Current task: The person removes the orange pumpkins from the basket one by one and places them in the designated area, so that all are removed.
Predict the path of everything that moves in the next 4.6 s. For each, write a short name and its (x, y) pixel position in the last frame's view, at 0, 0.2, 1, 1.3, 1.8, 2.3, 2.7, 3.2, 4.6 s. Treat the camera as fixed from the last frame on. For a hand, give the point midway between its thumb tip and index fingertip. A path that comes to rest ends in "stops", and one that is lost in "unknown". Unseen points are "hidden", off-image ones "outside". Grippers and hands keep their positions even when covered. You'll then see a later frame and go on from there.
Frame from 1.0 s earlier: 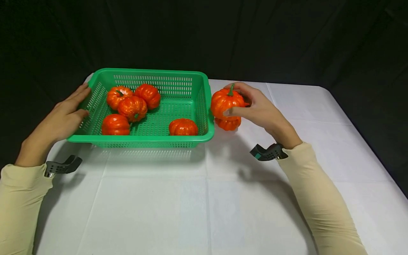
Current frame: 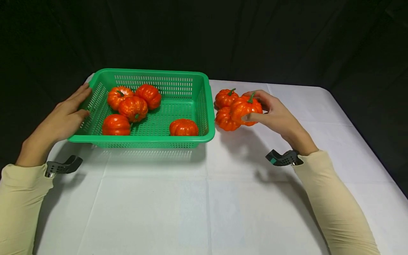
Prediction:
small orange pumpkin: (246, 110) (250, 112) (257, 119) stops
right hand: (250, 109) (253, 110) (260, 116) (260, 118) (259, 120) (259, 120) (258, 119) (259, 119) (237, 101)

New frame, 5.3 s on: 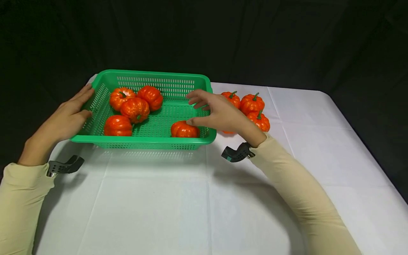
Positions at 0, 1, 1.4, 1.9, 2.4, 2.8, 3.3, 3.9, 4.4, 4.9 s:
small orange pumpkin: (185, 130) (185, 130) (182, 130) (180, 128) (179, 124) (178, 122) (179, 120) (180, 118) (183, 118) (187, 116)
right hand: (196, 111) (185, 127) (185, 131) (183, 130) (182, 126) (180, 122) (184, 120) (185, 116) (187, 117) (191, 115)

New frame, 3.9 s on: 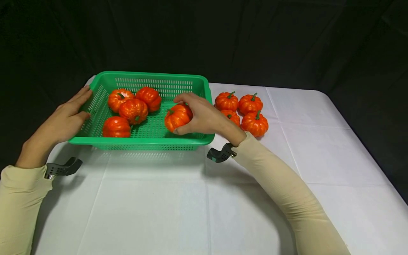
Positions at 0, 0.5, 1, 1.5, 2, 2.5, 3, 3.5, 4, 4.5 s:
small orange pumpkin: (178, 119) (181, 118) (186, 117) (192, 115) (200, 112) (211, 112) (224, 115) (234, 121) (234, 131) (231, 141)
right hand: (183, 117) (186, 117) (190, 115) (195, 113) (203, 111) (214, 112) (227, 114) (238, 120) (239, 130) (236, 140)

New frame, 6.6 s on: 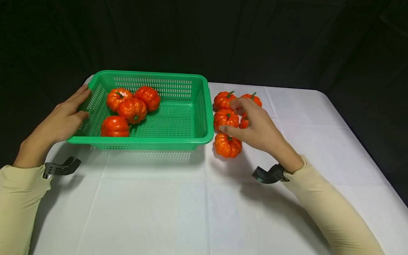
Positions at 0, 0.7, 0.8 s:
right hand: (232, 118) (184, 91) (184, 91)

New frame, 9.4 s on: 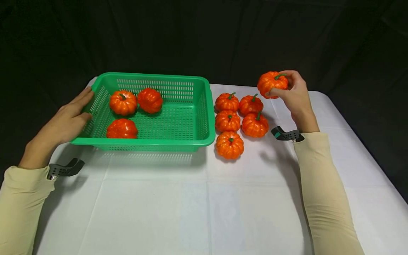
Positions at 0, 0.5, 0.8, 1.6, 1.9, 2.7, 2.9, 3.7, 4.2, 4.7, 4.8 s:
small orange pumpkin: (273, 85) (276, 91) (277, 94) (277, 101) (275, 103) (274, 106) stops
right hand: (277, 84) (280, 89) (281, 92) (282, 99) (280, 102) (278, 105) (278, 104) (272, 78) (241, 73) (202, 74) (193, 75)

